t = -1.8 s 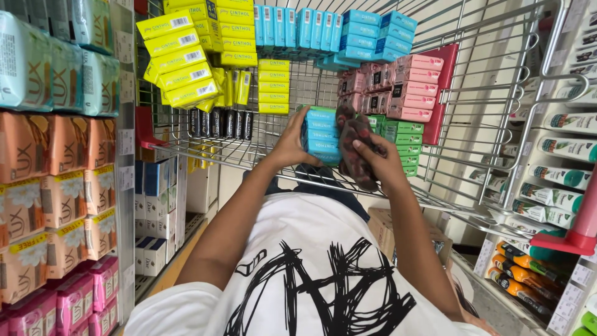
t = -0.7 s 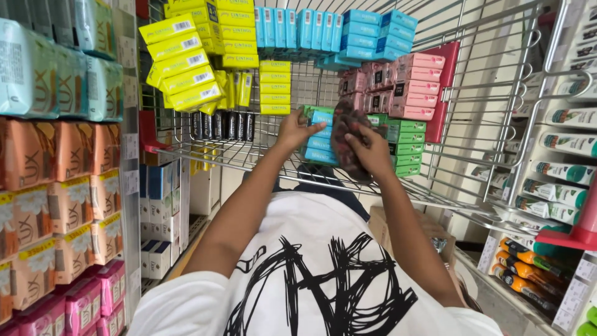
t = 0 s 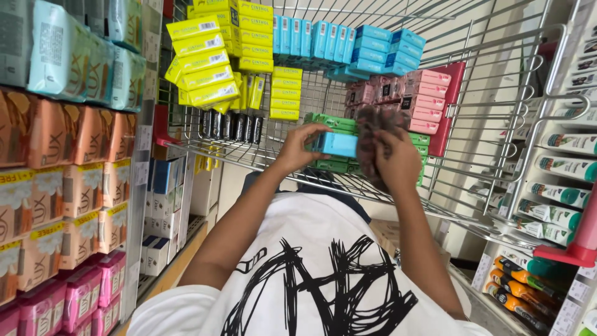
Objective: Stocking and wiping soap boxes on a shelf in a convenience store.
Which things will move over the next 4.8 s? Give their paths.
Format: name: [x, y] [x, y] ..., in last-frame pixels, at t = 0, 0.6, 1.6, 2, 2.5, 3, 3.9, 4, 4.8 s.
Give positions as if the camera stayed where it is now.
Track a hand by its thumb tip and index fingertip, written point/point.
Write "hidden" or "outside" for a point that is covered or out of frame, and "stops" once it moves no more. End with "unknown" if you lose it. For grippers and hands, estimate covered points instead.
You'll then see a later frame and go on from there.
dark brown cloth: [378, 135] [360, 161] [369, 146] stops
blue Cinthol soap four-pack: [338, 144] [330, 143] [336, 163] [258, 216] [184, 269] outside outside outside outside
left hand: [327, 158]/[331, 131] [326, 160]/[326, 132] [316, 180]/[306, 164] [206, 251]/[217, 217] outside/[139, 292] outside outside outside outside
right hand: [376, 144]/[377, 135] [355, 153]/[357, 144] [352, 169]/[341, 155] [260, 247]/[255, 212] outside/[161, 304] outside outside outside unknown

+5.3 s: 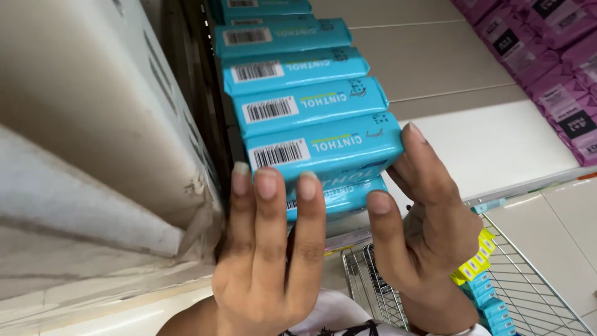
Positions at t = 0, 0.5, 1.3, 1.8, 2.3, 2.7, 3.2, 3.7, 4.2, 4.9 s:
blue Cinthol soap four-pack: [306, 98] [306, 76] [273, 94] hidden hidden hidden hidden hidden hidden hidden
blue Cinthol soap four-pack: [495, 317] [495, 317] [495, 317] [495, 317] [495, 317] [491, 319] outside outside outside outside
left hand: [295, 194]/[310, 177] [303, 184]/[307, 148] [379, 277]/[399, 263] [460, 332]/[485, 319] [490, 331]/[506, 321] [485, 314]/[502, 309] outside/[536, 327] outside outside outside
right hand: [377, 184]/[418, 130] [374, 177]/[406, 105] [399, 273]/[421, 251] outside/[486, 324] outside/[518, 326] [491, 335]/[516, 318] outside outside outside outside

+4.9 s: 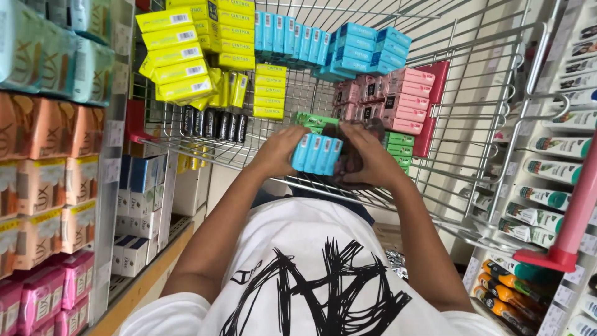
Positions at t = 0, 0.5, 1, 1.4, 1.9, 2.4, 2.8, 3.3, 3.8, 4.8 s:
dark brown cloth: [359, 149] [369, 140] [318, 140] [351, 117] [335, 126] [336, 129] [359, 133] [339, 128] [352, 124] [325, 131]
blue Cinthol soap four-pack: [317, 154] [320, 147] [298, 139] [319, 144] [308, 140] [309, 138] [324, 143] [312, 134] [318, 136] [301, 135]
left hand: [297, 170]/[308, 129] [298, 165]/[309, 125] [302, 161]/[305, 117] [296, 163]/[301, 120] [295, 163]/[299, 119] [312, 164]/[292, 119] [319, 150]/[305, 123] [311, 149]/[309, 124] [304, 149]/[303, 127] [306, 146]/[306, 110]
right hand: [346, 181]/[341, 125] [366, 157]/[366, 133] [316, 172]/[307, 137] [347, 136]/[341, 113] [334, 150]/[325, 126] [339, 151]/[326, 126] [352, 126]/[358, 110] [334, 138]/[333, 120] [347, 128]/[346, 112] [321, 154]/[316, 134]

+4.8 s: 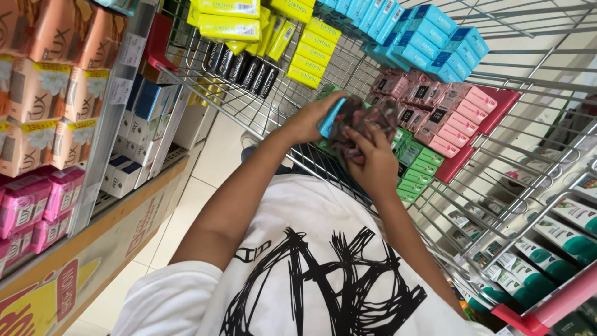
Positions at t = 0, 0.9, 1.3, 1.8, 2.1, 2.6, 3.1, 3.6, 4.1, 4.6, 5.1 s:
dark brown cloth: [362, 126] [396, 123] [364, 115] [372, 124] [375, 130] [330, 148] stops
blue Cinthol soap four-pack: [333, 119] [351, 128] [333, 116] [336, 123] [318, 136] [246, 162] [111, 239] outside hidden hidden hidden
left hand: [333, 133]/[348, 94] [345, 121]/[326, 91] [340, 138]/[343, 107] [321, 132]/[337, 108] [309, 148]/[322, 120] [248, 190]/[229, 131] [121, 260]/[67, 224] outside unknown
right hand: [350, 151]/[354, 129] [384, 132]/[393, 111] [360, 130]/[367, 109] [369, 133]/[374, 111] [357, 151]/[368, 120] [280, 180]/[277, 140] [155, 245]/[116, 213] outside unknown

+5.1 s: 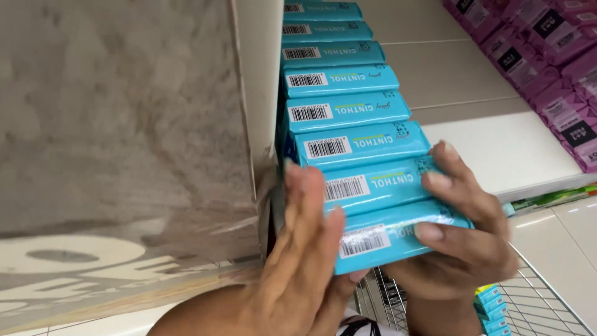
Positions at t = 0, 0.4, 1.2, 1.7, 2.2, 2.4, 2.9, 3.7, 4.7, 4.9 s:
blue Cinthol soap four-pack: [368, 170] [358, 159] [363, 148] [353, 129] [346, 107] [340, 106] [339, 105] [333, 90] hidden hidden
left hand: [366, 274]/[351, 226] [337, 239]/[267, 118] [386, 247]/[264, 118] [324, 218]/[316, 207] [299, 207]/[298, 162] [296, 211]/[298, 162] [333, 203]/[352, 173] [382, 236]/[403, 205] outside/[503, 334] [484, 329]/[498, 318]
right hand: [369, 237]/[441, 222] [465, 204]/[417, 87] [407, 218]/[387, 135] [391, 212]/[440, 142] [380, 174]/[419, 125] [379, 170]/[417, 122] [381, 175]/[415, 140] [413, 235]/[453, 202] outside outside/[518, 328]

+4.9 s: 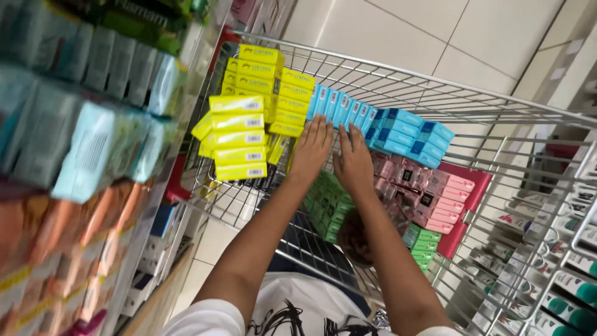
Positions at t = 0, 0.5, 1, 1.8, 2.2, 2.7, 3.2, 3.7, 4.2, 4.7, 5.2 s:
dark brown cloth: [359, 238] [359, 238] [359, 238] [359, 238] [380, 246] [386, 229] [370, 243] [395, 250] [382, 246] [378, 241] [393, 224]
blue Cinthol soap four-pack: [329, 105] [332, 107] [354, 167] [368, 253] [347, 240] [345, 231] [342, 228] [355, 229] [347, 229] [347, 220] [354, 226]
left hand: [326, 146]/[330, 122] [324, 109]/[326, 84] [333, 178]/[349, 140] [355, 294]/[348, 241] [338, 263]/[337, 234] [336, 251]/[330, 229] [355, 241]/[358, 218] [342, 245]/[355, 224] [344, 250]/[354, 223] [346, 246]/[326, 205] [340, 255]/[335, 216]
right hand: [336, 153]/[343, 126] [329, 126]/[337, 85] [363, 193]/[370, 143] [392, 253]/[374, 232] [398, 240]/[384, 227] [374, 254]/[376, 237] [369, 274]/[371, 254] [395, 261]/[389, 238] [382, 269]/[377, 246] [379, 256]/[376, 235] [384, 234]/[381, 210]

